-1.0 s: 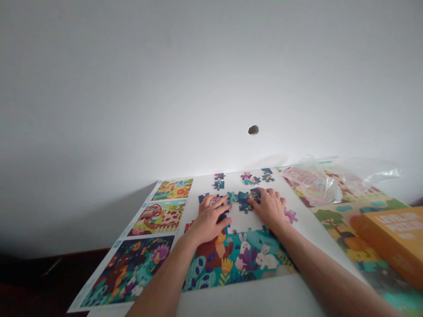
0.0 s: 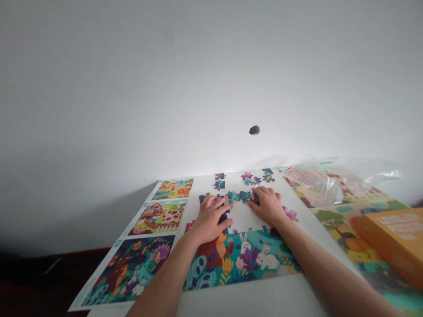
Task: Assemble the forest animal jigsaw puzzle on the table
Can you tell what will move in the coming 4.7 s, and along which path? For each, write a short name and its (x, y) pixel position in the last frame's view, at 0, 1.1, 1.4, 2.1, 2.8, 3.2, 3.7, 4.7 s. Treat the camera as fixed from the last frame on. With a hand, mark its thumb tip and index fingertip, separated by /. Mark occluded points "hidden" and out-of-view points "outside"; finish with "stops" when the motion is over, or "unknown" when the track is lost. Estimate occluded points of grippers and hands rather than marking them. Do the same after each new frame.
dark blue puzzle piece: hidden (260, 200) (258, 199) (240, 211) (236, 209) (236, 214) stops
left hand: (231, 221)/(233, 206) (228, 216)/(233, 206) (222, 211)/(231, 205) (230, 213)/(232, 210) (229, 212)/(229, 214) (228, 209)/(230, 208) (225, 207)/(228, 207) (230, 215)/(233, 210)
right hand: (252, 200)/(253, 187) (255, 204)/(268, 202) (255, 204)/(261, 195) (240, 202)/(244, 205) (240, 207)/(240, 208) (239, 209)/(236, 204) (241, 207)/(237, 204) (240, 213)/(235, 209)

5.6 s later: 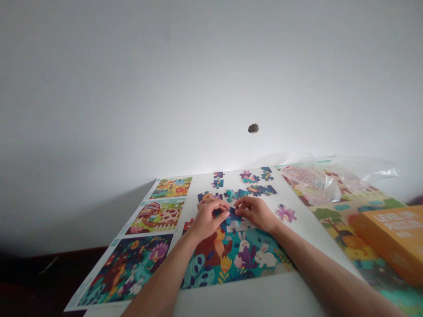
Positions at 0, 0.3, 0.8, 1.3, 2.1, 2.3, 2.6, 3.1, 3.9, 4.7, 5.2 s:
left hand: (228, 213)/(231, 208) (228, 217)/(232, 209) (225, 214)/(230, 209) (225, 216)/(232, 208) (232, 226)/(234, 204) (231, 222)/(234, 203) (228, 217)/(234, 204) (224, 215)/(232, 203) (208, 204)/(207, 197) (223, 208)/(226, 204) (226, 212)/(230, 203)
right hand: (236, 212)/(235, 208) (235, 219)/(231, 213) (233, 222)/(229, 213) (233, 224)/(231, 215) (234, 232)/(233, 211) (235, 224)/(235, 208) (237, 217)/(238, 205) (248, 204)/(245, 199) (245, 205)/(243, 201) (244, 203)/(241, 194) (246, 200)/(240, 189)

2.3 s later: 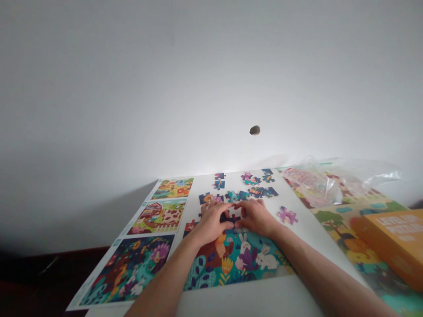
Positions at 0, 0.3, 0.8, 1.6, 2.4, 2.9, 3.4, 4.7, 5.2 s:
teal and blue puzzle piece: (244, 195) (244, 195) (244, 195) (243, 197) (243, 197) (241, 203) (235, 204) (234, 206) (231, 203)
left hand: (232, 223)/(235, 205) (229, 218)/(235, 205) (226, 216)/(233, 204) (209, 205)/(209, 198) (224, 209)/(228, 205) (228, 213)/(231, 204) (229, 215)/(231, 196) (226, 213)/(230, 199) (224, 212)/(228, 198)
right hand: (236, 225)/(236, 210) (238, 218)/(239, 206) (249, 205)/(246, 200) (246, 206)/(244, 202) (246, 204)/(242, 195) (247, 201)/(241, 190) (242, 203)/(238, 192) (245, 202)/(239, 197) (267, 195)/(269, 189)

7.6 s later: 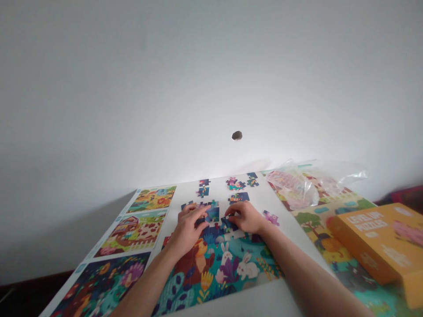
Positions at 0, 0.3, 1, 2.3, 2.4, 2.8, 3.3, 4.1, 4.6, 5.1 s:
teal and blue puzzle piece: (213, 214) (211, 209) (211, 208) (212, 208) (212, 208) (212, 208) (212, 208) (213, 206) (216, 203) (217, 205)
dark leaf-patterned puzzle piece: (229, 223) (229, 210) (227, 214) hidden hidden hidden hidden hidden hidden hidden
navy puzzle piece with orange back: (240, 197) (240, 198) (239, 200) (228, 215) (226, 214) (223, 222) (225, 208) (229, 202) (219, 209) (217, 217)
left hand: (205, 221)/(210, 206) (202, 218)/(204, 203) (200, 216)/(204, 204) (216, 226)/(221, 221) (216, 225)/(220, 221) (215, 226)/(222, 211) (200, 215)/(203, 217) (206, 218)/(208, 214) (211, 222)/(212, 208) (209, 216)/(213, 214)
right hand: (231, 218)/(226, 217) (235, 203)/(231, 201) (241, 204)/(243, 190) (219, 225)/(219, 208) (218, 225)/(219, 210) (223, 212)/(222, 209) (229, 211)/(233, 216) (233, 206)/(235, 210) (226, 211)/(226, 213) (235, 211)/(228, 209)

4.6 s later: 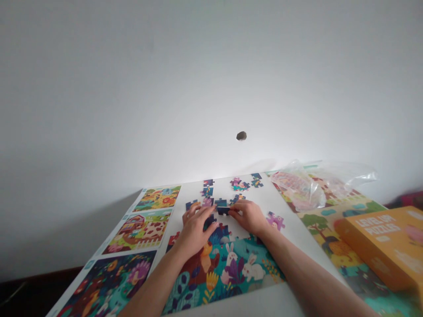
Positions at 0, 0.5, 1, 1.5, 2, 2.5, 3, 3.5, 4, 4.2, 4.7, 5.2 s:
navy puzzle piece with orange back: (223, 210) (221, 217) (214, 208) (213, 209) (231, 206) (229, 212) (231, 211) (229, 209) (229, 207) (227, 205) (225, 205) (223, 205)
left hand: (215, 222)/(217, 208) (214, 216)/(218, 214) (208, 216)/(210, 205) (205, 211)/(208, 204) (219, 224)/(220, 208) (221, 229)/(223, 213) (223, 233)/(228, 217) (223, 233)/(226, 215) stops
right hand: (230, 212)/(230, 213) (239, 212)/(232, 209) (239, 208)/(235, 198) (228, 220)/(224, 203) (236, 204)/(237, 207) (236, 207)/(237, 199) (243, 202)/(242, 196) (249, 200)/(247, 196) (242, 204)/(242, 201) (244, 207)/(243, 198) (243, 214)/(236, 199) (236, 211)/(239, 201)

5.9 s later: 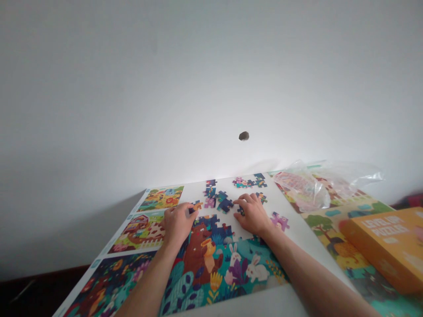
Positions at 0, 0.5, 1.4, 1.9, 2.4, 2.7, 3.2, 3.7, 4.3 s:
navy and orange puzzle piece: (195, 207) (172, 199) (198, 202) stops
left hand: (195, 211)/(192, 207) (179, 199)/(171, 195) (195, 208)/(199, 205) (209, 216)/(213, 215) (226, 251)/(228, 232) stops
right hand: (236, 212)/(234, 202) (237, 213)/(234, 205) (254, 199)/(251, 199) (253, 203)/(251, 200) (246, 207)/(246, 205) (243, 210)/(243, 207) (243, 202)/(250, 187) (244, 201)/(249, 189) (243, 202)/(248, 190)

